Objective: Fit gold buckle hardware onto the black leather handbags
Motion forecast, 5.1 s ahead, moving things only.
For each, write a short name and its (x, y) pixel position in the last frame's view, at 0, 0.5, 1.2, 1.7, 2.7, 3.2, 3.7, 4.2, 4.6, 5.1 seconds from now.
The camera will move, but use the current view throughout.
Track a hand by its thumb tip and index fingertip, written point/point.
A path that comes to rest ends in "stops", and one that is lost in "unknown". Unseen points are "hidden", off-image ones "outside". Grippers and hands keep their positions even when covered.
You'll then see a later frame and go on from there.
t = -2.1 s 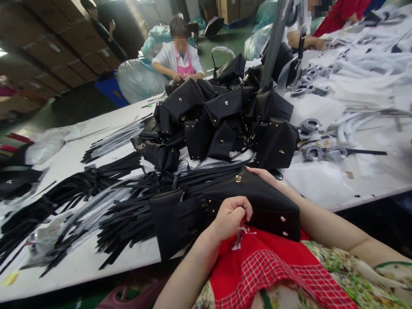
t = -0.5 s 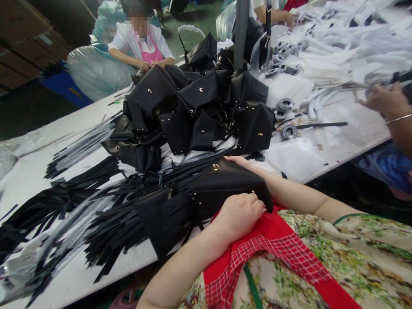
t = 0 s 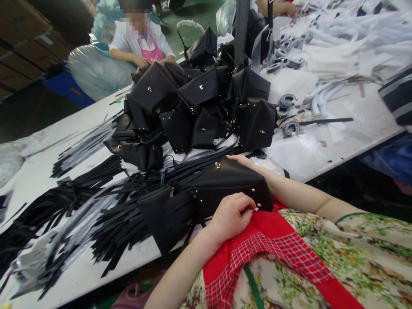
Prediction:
black leather handbag with gold clasp: (230, 185) (232, 185) (236, 167) (218, 185) (219, 181) (224, 176) (229, 167) (230, 174) stops
small wad of film scraps: hidden hidden (199, 202) hidden hidden hidden (195, 211) (199, 212) (202, 214) (206, 216)
left hand: (250, 210)/(255, 212) (261, 208)/(260, 207) (212, 198)/(211, 198) (201, 191)/(205, 193) (209, 197)/(214, 198) (210, 195)/(213, 197) (203, 200)/(207, 197) (220, 205)/(220, 201) (222, 206)/(223, 209) (217, 210)/(217, 211)
right hand: (227, 158)/(224, 165) (226, 159)/(223, 164) (221, 164)/(230, 170) (235, 189)/(239, 191) (233, 162)/(227, 163) (237, 146)/(229, 149) (223, 175)/(219, 178) (220, 189)/(224, 199) stops

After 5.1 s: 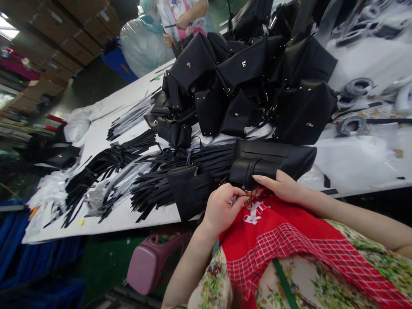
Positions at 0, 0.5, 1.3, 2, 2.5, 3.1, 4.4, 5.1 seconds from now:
left hand: (245, 197)/(244, 198) (249, 195)/(249, 198) (247, 194)/(249, 197) (249, 192)/(249, 195) (243, 191)/(241, 192) (245, 185)/(250, 196) (254, 202)/(248, 184) (251, 198)/(250, 200)
right hand: (253, 179)/(253, 189) (250, 180)/(250, 184) (252, 179)/(247, 178) (256, 175)/(250, 179) (264, 166)/(260, 178) (267, 167)/(261, 180) (265, 168)/(261, 180) (259, 173)/(257, 188)

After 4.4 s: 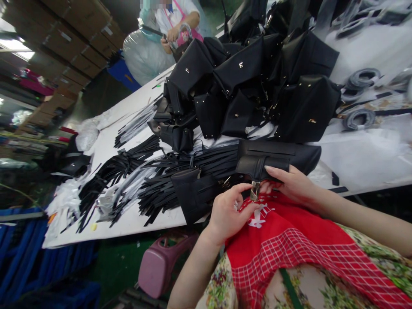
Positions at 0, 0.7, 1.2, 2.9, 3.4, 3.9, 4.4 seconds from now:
black leather handbag with gold clasp: (276, 163) (269, 166) (262, 168) (278, 163) (265, 70) (249, 65) hidden
left hand: (256, 205)/(249, 186) (253, 201)/(252, 202) (258, 213)/(259, 213) unknown
right hand: (265, 169)/(262, 182) (260, 175)/(258, 190) (258, 178)/(259, 193) (259, 170)/(255, 184) (244, 56)/(238, 55) (231, 146)/(235, 147) (242, 163)/(248, 167)

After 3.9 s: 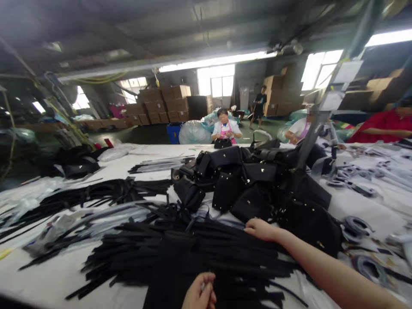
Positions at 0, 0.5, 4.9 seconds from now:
left hand: (216, 279)/(215, 277) (203, 299)/(206, 290) outside
right hand: (246, 227)/(249, 230) (249, 255)/(254, 264) unknown

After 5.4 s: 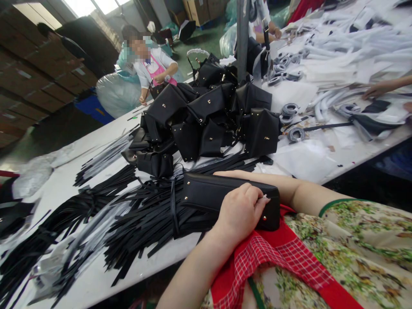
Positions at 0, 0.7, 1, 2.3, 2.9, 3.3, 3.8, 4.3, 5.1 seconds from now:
black leather handbag with gold clasp: (230, 199) (243, 175) (237, 173) (239, 186) (239, 180) (242, 186) stops
small wad of film scraps: (265, 197) (191, 207) hidden (214, 191) (199, 210) hidden hidden hidden hidden
left hand: (267, 201)/(262, 202) (200, 211)/(192, 211) (205, 206)/(205, 209) (215, 176)/(218, 184) (204, 196)/(198, 204) (211, 202)/(218, 203) (225, 216)/(231, 208) (231, 221)/(233, 210) (230, 223)/(233, 212)

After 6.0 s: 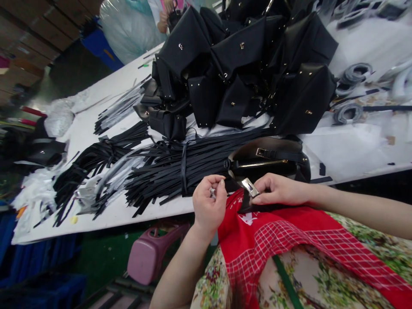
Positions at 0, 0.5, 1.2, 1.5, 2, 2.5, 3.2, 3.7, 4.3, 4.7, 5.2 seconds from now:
small wad of film scraps: (213, 192) (236, 199) (219, 187) (223, 186) (228, 186) (227, 191) (226, 198) (235, 207) hidden hidden hidden
left hand: (221, 182)/(223, 180) (251, 193)/(248, 205) (232, 178)/(232, 189) (235, 180)/(239, 180) (242, 187)/(244, 190) (239, 189)/(238, 194) (235, 194)/(237, 198) (245, 207)/(244, 215) (254, 202)/(247, 206) (240, 191)/(244, 184) (238, 186)/(241, 187)
right hand: (254, 204)/(254, 209) (248, 205)/(255, 209) (248, 203)/(253, 206) (247, 196)/(253, 207) (245, 201)/(261, 208) (248, 197)/(260, 205) (249, 191)/(257, 204) (249, 196)/(262, 208) (250, 188)/(262, 202) (248, 194)/(259, 205) (248, 197)/(257, 207)

